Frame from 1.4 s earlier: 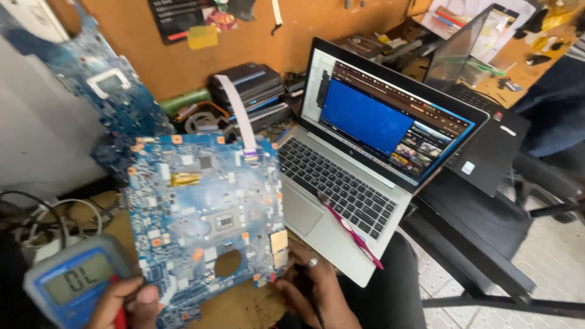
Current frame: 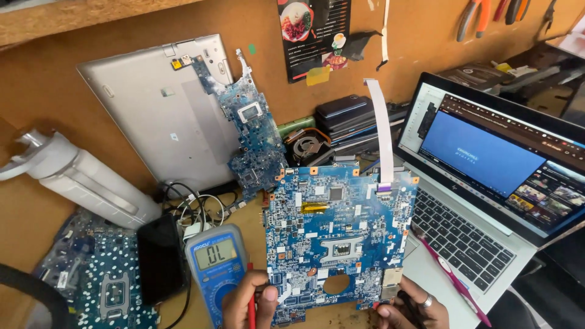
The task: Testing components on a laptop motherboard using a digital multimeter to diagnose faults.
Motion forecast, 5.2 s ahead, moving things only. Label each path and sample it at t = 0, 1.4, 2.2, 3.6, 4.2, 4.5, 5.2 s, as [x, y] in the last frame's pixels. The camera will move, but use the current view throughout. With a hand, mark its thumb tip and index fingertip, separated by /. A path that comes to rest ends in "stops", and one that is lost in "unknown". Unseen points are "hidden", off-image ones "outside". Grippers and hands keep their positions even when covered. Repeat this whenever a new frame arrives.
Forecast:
red multimeter probe: [251, 302] [254, 310] [254, 314] [245, 322] [246, 323] [248, 324] [241, 318]
left hand: [275, 287]/[275, 298] [279, 293]/[279, 304] [279, 297]/[281, 304] [256, 301]/[280, 303] [259, 303]/[279, 298] [261, 307]/[279, 305] [250, 296]/[275, 293]

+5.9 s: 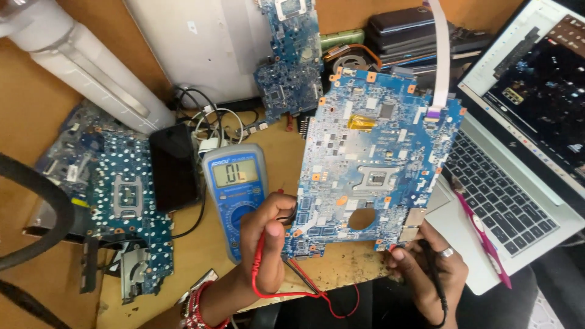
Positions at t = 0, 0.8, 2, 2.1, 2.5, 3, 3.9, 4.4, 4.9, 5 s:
blue laptop motherboard with white ribbon cable: [372, 164] [355, 167] [355, 172] [355, 172] [358, 172] [361, 174] [365, 176] [365, 176] [380, 199] [381, 197]
red multimeter probe: [261, 247] [252, 247] [252, 248] [252, 248] [256, 249] [259, 250] [260, 252] [261, 254] [272, 257] [273, 257]
black multimeter probe: [431, 265] [431, 276] [435, 278] [435, 278] [437, 278] stops
left hand: [274, 225]/[297, 222] [264, 223]/[286, 215] [267, 225]/[280, 220] [269, 224]/[282, 221] [272, 222]/[285, 222] [274, 225]/[287, 226] [277, 228]/[290, 231] [279, 227]/[290, 230] [303, 234]/[298, 244] [305, 236]/[301, 245]
right hand: [394, 247]/[405, 213] [393, 255]/[413, 221] [395, 253]/[408, 219] [394, 254]/[408, 218] [396, 254]/[413, 219] [398, 257]/[415, 226] [396, 258]/[411, 228] [395, 258]/[411, 226] [399, 251]/[407, 249] [400, 252]/[413, 226]

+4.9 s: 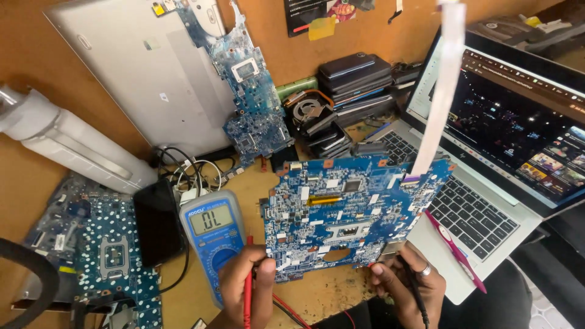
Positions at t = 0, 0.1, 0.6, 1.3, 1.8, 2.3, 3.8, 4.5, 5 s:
blue laptop motherboard with white ribbon cable: [343, 219] [343, 218] [342, 213] [342, 210] [342, 209] [341, 208] [333, 201] [333, 196] [332, 196]
red multimeter probe: [248, 288] [249, 287] [251, 287] [252, 285] [252, 286] [252, 284] [248, 276] stops
left hand: [272, 261]/[273, 272] [274, 263]/[276, 273] [275, 261]/[278, 273] [275, 261]/[278, 272] [277, 262]/[278, 273] [276, 261]/[279, 271] [266, 251]/[272, 265] [269, 255]/[277, 260] [272, 255]/[278, 258]
right hand: [373, 266]/[379, 263] [373, 267]/[381, 241] [372, 268]/[386, 232] [370, 267]/[384, 232] [371, 268]/[383, 235] [370, 267]/[383, 234] [375, 269]/[388, 238] [376, 270]/[389, 233] [375, 269]/[388, 231]

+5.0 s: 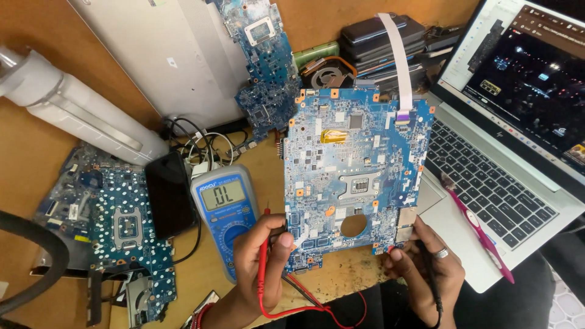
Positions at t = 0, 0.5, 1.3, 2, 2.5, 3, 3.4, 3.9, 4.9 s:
blue laptop motherboard with white ribbon cable: [353, 175] [353, 176] [354, 177] [340, 179] [339, 209] [409, 189] [359, 196] [357, 198] [394, 189]
red multimeter probe: [263, 258] [263, 259] [264, 259] [262, 259] [277, 269] [239, 252] [256, 244] [255, 260] [268, 262]
black multimeter probe: [430, 272] [429, 274] [429, 273] [422, 277] [424, 295] [462, 302] [465, 291] [467, 290] [482, 286]
left hand: [288, 236]/[293, 239] [289, 238]/[293, 243] [290, 239]/[296, 240] [300, 251]/[290, 226] [301, 256]/[309, 257] [276, 236]/[252, 212] [296, 230]/[270, 192] [293, 242]/[273, 212] [327, 272]/[278, 215]
right hand: [394, 252]/[411, 214] [395, 253]/[412, 217] [396, 252]/[414, 214] [403, 249]/[411, 210] [412, 253]/[425, 225] [434, 260]/[406, 282] [436, 254]/[410, 290] [444, 262]/[414, 286] [454, 260]/[436, 287]

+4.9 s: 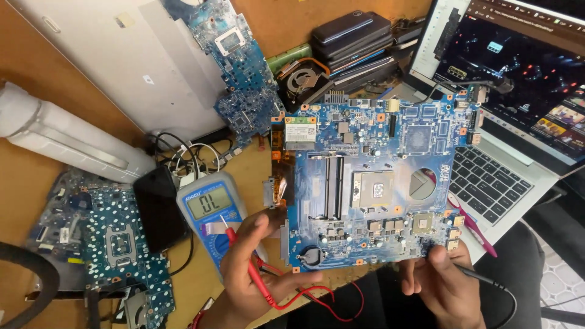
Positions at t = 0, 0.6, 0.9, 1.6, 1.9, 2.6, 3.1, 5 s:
blue laptop motherboard with white ribbon cable: [370, 185] [384, 193] [382, 195] [377, 194] [376, 194] [376, 195] [386, 191] [345, 258]
red multimeter probe: [251, 270] [251, 288] [251, 289] [252, 287] [254, 285] [255, 285] [265, 290] hidden
black multimeter probe: [464, 271] [470, 275] [474, 279] [474, 282] [476, 284] [475, 283] [494, 285] [479, 316]
left hand: [312, 273]/[257, 223] [314, 279]/[283, 251] [315, 284]/[281, 255] [314, 280]/[281, 251] [314, 278]/[282, 248] [313, 276]/[284, 248] [300, 293]/[265, 242] [300, 308]/[293, 278]
right hand: [436, 248]/[422, 276] [441, 252]/[426, 212] [443, 256]/[425, 216] [442, 256]/[427, 217] [441, 259]/[427, 218] [441, 259]/[428, 220] [461, 258]/[448, 228] [435, 289]/[419, 258]

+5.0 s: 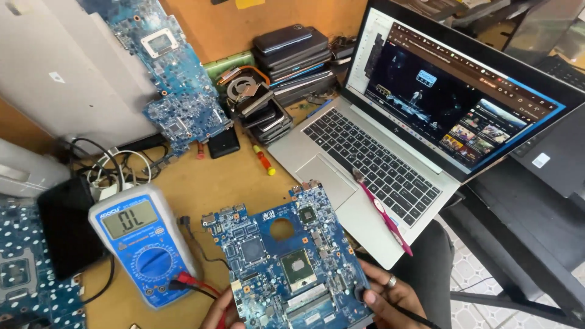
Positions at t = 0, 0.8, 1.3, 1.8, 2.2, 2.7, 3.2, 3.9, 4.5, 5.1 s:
blue laptop motherboard with white ribbon cable: [288, 265] [272, 280] [277, 277] stops
black multimeter probe: [402, 311] [378, 306] outside outside outside outside [391, 322] [374, 320] [378, 314] [378, 313]
left hand: [242, 320]/[237, 289] outside/[132, 316] outside outside outside outside/[215, 325] outside outside [227, 325]/outside [228, 319]/outside
right hand: [366, 290]/[354, 261] [343, 284]/[331, 274] [397, 308]/[377, 298] outside outside outside [382, 324]/[389, 316] [366, 322]/[372, 316] [376, 322]/[380, 309] [373, 318]/[379, 308]

